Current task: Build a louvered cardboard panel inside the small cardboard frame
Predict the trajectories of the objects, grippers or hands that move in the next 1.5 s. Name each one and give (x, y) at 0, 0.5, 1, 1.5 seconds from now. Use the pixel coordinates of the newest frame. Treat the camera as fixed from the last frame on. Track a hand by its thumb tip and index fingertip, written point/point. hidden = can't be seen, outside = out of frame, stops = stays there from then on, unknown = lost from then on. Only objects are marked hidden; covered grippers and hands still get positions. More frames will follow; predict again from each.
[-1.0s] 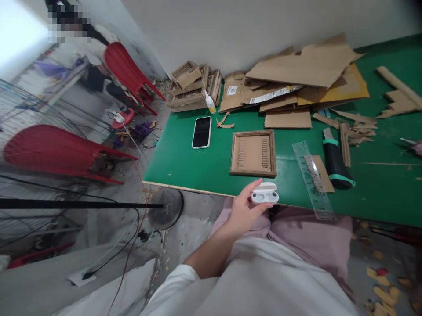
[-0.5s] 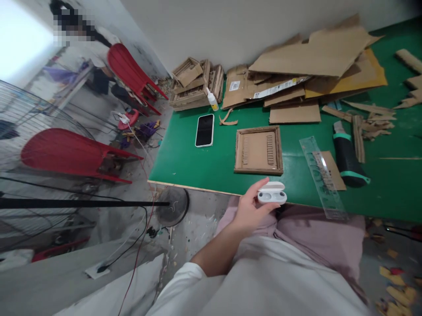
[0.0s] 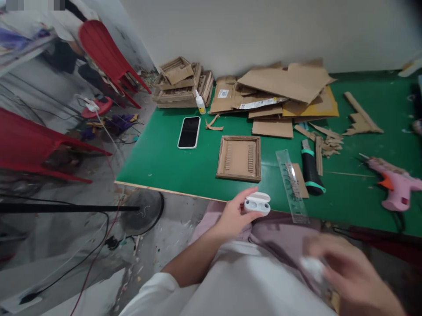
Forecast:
white earbud charging case: (257, 205) (261, 219) (263, 244) (279, 249)
left hand: (264, 215)/(257, 190) (268, 231)/(265, 204) (274, 258)/(277, 239) (280, 238)/(275, 227)

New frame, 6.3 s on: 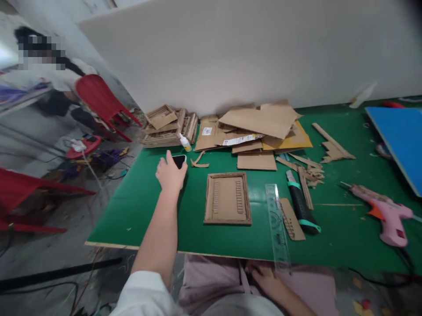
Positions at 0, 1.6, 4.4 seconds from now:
black and teal utility knife: (300, 205) (318, 210) (319, 218)
left hand: (186, 162)/(170, 151) outside/(282, 314) unknown

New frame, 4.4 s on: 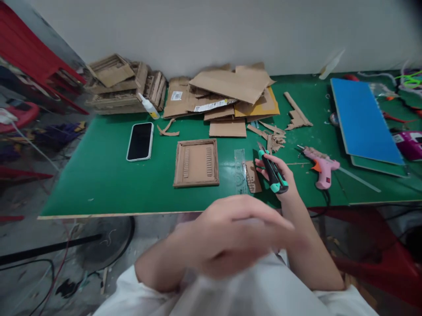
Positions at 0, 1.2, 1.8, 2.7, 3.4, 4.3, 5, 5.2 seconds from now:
clear plastic ruler: (242, 178) (250, 176) (252, 178) (255, 177) (252, 184) stops
black and teal utility knife: (272, 172) (283, 168) (278, 167) (276, 166) (274, 169) (281, 169) (286, 169) (286, 169)
right hand: (264, 171)/(265, 156) (272, 166)/(273, 153) (270, 166)/(268, 154) (269, 166)/(267, 154) (266, 168)/(265, 157) (274, 167)/(272, 157) (279, 167)/(278, 156) (278, 167)/(277, 156)

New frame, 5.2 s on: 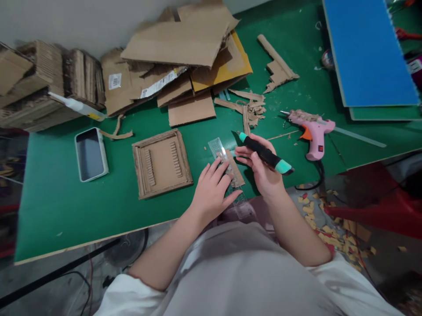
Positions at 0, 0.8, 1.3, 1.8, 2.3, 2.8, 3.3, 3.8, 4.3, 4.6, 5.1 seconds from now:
black and teal utility knife: (264, 153) (263, 154) (263, 153) (263, 153) (263, 153) (273, 175) (262, 180) (258, 177) (257, 174) (257, 175) (270, 172)
right hand: (253, 154)/(252, 138) (252, 154)/(251, 138) (252, 154)/(250, 137) (252, 154)/(250, 138) (252, 154)/(250, 138) (254, 162)/(256, 154) (246, 174)/(248, 157) (243, 171)/(242, 155) (243, 169)/(241, 154) (242, 170)/(241, 154) (253, 163)/(255, 148)

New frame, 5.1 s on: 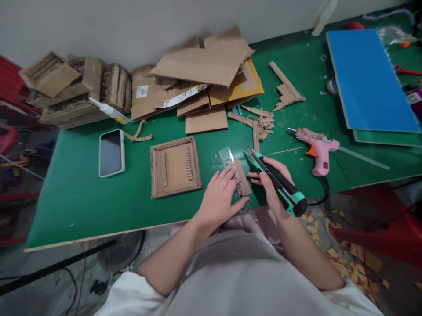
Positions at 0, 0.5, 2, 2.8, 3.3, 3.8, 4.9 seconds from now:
black and teal utility knife: (277, 183) (267, 194) (261, 209) (266, 218) (270, 226) (271, 231) (278, 249)
right hand: (261, 173)/(264, 160) (250, 183)/(252, 171) (248, 193)/(243, 183) (251, 200)/(248, 191) (254, 206)/(251, 198) (256, 210)/(253, 204) (262, 226)/(258, 221)

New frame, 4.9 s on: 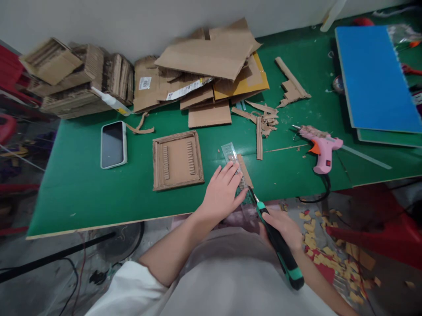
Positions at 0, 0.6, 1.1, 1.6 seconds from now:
black and teal utility knife: (278, 242) (280, 248) (287, 251) (264, 190)
right hand: (262, 221)/(259, 216) (263, 224)/(260, 220) (268, 227)/(266, 220) (249, 180)/(250, 167)

